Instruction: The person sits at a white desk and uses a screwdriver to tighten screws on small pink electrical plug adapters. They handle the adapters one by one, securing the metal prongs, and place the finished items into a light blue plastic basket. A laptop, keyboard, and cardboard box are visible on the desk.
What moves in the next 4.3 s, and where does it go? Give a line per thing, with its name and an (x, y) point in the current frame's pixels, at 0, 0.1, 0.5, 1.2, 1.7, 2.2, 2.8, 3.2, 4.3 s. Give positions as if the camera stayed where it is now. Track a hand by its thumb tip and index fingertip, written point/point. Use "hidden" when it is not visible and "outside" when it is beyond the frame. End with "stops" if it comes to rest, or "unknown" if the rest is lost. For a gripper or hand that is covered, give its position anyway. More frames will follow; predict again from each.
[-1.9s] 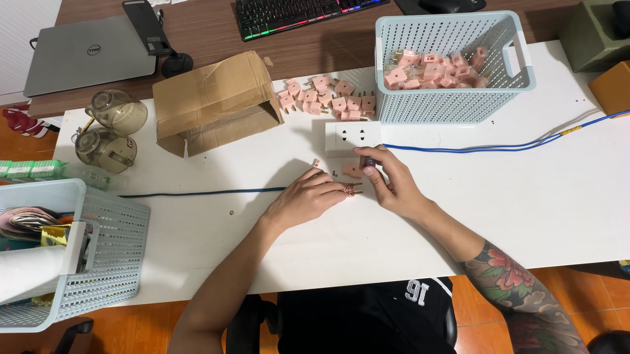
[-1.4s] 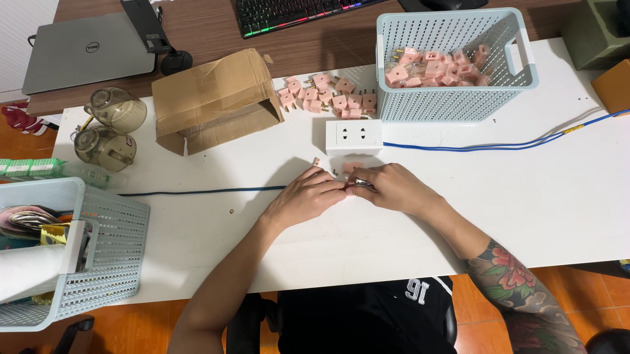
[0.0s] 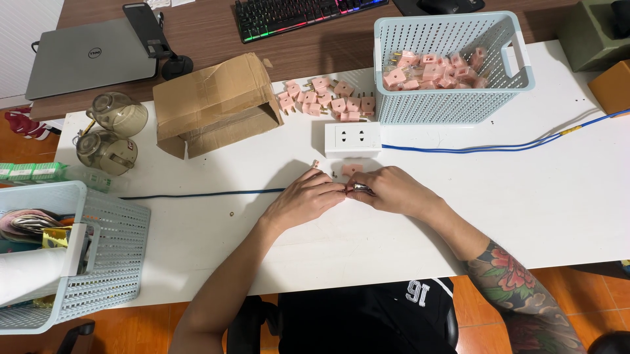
left hand: (342, 198)/(342, 199) (342, 198)/(342, 199) (343, 199)/(342, 198) (343, 200)/(341, 198) (344, 198)/(339, 199) (343, 197)/(336, 198) (343, 197)/(336, 197) (343, 196)/(336, 198) (343, 197)/(348, 179)

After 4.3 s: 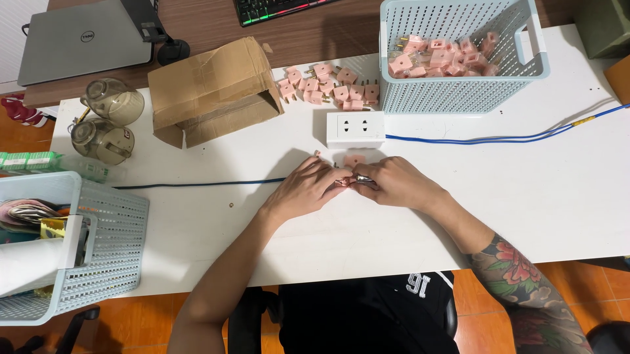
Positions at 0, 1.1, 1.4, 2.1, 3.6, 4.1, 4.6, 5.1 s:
right hand: (356, 186)/(360, 183) (351, 191)/(353, 164) (352, 187)/(355, 165) (353, 186)/(356, 171) (353, 177)/(359, 171) (352, 176)/(355, 171) stops

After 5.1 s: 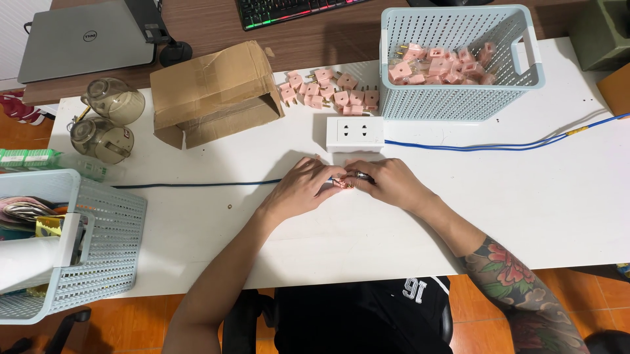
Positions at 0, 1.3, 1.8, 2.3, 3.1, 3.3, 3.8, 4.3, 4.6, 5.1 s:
small screwdriver with translucent handle: (363, 176) (364, 180) (365, 178) (365, 178) (367, 176) (367, 177) (369, 176) (371, 170) (369, 148) (381, 144)
small pink cord clamp: hidden hidden hidden hidden hidden hidden (316, 161) (330, 170) (346, 174) hidden
left hand: (341, 190)/(343, 172) (341, 190)/(343, 169) (335, 177)/(340, 167) (336, 178)/(342, 170) (311, 162)/(323, 160) (313, 163)/(320, 164) (315, 166)/(315, 155) (331, 179)/(328, 166) (350, 184)/(349, 168) (353, 186)/(351, 172)
right hand: (349, 179)/(351, 174) (352, 187)/(350, 180) (347, 189)/(348, 173) (347, 190)/(349, 174) (347, 187)/(350, 172) (348, 186)/(351, 172) (351, 190)/(352, 171) (357, 180)/(353, 167) (367, 153)/(360, 133) (373, 150)/(371, 135)

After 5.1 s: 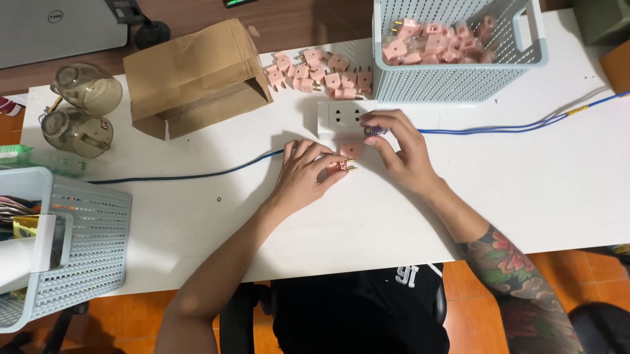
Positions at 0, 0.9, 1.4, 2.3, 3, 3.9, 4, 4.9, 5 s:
small screwdriver with translucent handle: (373, 131) (363, 147) (362, 149) (362, 149) (359, 149) (355, 153) stops
right hand: (365, 137)/(363, 121) (367, 146)/(363, 128) (362, 150)/(361, 132) (361, 151)/(362, 136) (360, 150)/(357, 133) (348, 157)/(349, 140) (351, 154)/(344, 132) (351, 158)/(346, 141) (356, 150)/(346, 136)

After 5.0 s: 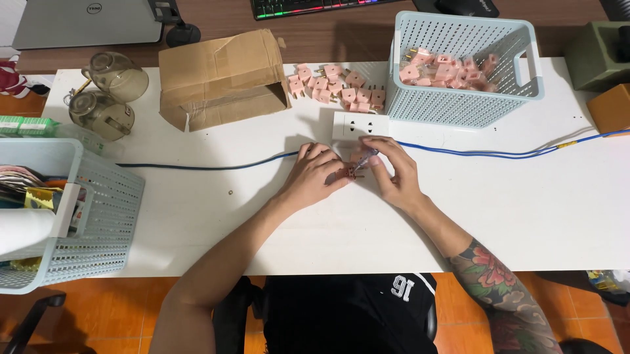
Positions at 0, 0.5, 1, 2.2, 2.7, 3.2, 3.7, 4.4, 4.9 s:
small screwdriver with translucent handle: (367, 157) (363, 161) (389, 151) (374, 174) (372, 175) (374, 173) (370, 173) (360, 175) (361, 176)
pink plug base with metal prongs: (349, 172) (350, 173) (347, 173) (349, 176) (348, 174) (349, 166) (345, 166) (328, 138) (323, 134)
pink plug cover: (356, 156) (356, 156) (356, 156) (350, 172) (348, 171) (349, 163) (345, 163) (327, 138) (323, 134)
left hand: (350, 181)/(343, 171) (352, 182)/(343, 171) (349, 183)/(347, 161) (339, 182)/(338, 168) (342, 181)/(338, 166) (346, 179)/(348, 152) (345, 168)/(345, 152) (324, 142)/(323, 125) (318, 137)/(317, 122)
right hand: (371, 155)/(363, 142) (362, 162)/(359, 149) (370, 154)/(370, 142) (357, 182)/(357, 166) (353, 182)/(355, 167) (354, 176)/(357, 159) (350, 173)/(352, 158) (339, 172)/(337, 163) (342, 173)/(340, 167)

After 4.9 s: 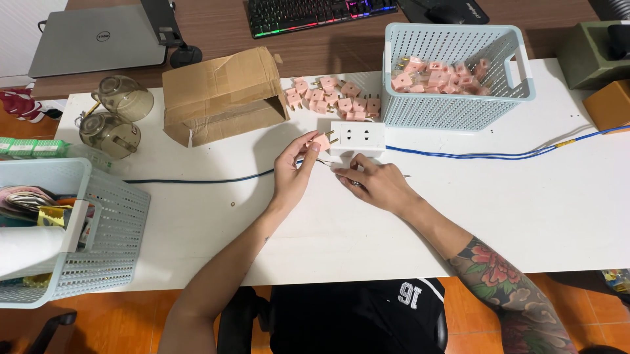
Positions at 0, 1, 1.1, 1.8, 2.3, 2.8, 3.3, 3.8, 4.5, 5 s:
small screwdriver with translucent handle: (361, 182) (362, 180) (361, 180) (365, 177) (364, 173) (367, 170) (370, 166) (378, 164) (387, 162) (365, 182)
pink plug base with metal prongs: (322, 143) (322, 143) (321, 144) (317, 139) (322, 141) (334, 152) (348, 171) (348, 167) (338, 156) (324, 138)
pink plug cover: (321, 143) (320, 142) (320, 143) (316, 138) (321, 140) (333, 151) (347, 170) (347, 166) (337, 155) (323, 138)
left hand: (317, 146)/(316, 132) (318, 146)/(316, 132) (318, 146)/(315, 132) (310, 145)/(308, 128) (317, 148)/(314, 130) (329, 156)/(327, 138) (344, 171)/(347, 158) (345, 170)/(347, 154) (334, 161)/(338, 146) (319, 148)/(322, 138)
right hand: (342, 180)/(340, 174) (341, 179)/(339, 170) (343, 180)/(340, 172) (349, 172)/(342, 164) (352, 175)/(352, 169) (359, 173)/(360, 169) (353, 168)/(358, 165) (352, 165)/(358, 152) (363, 154)/(362, 154) (345, 182)/(344, 175)

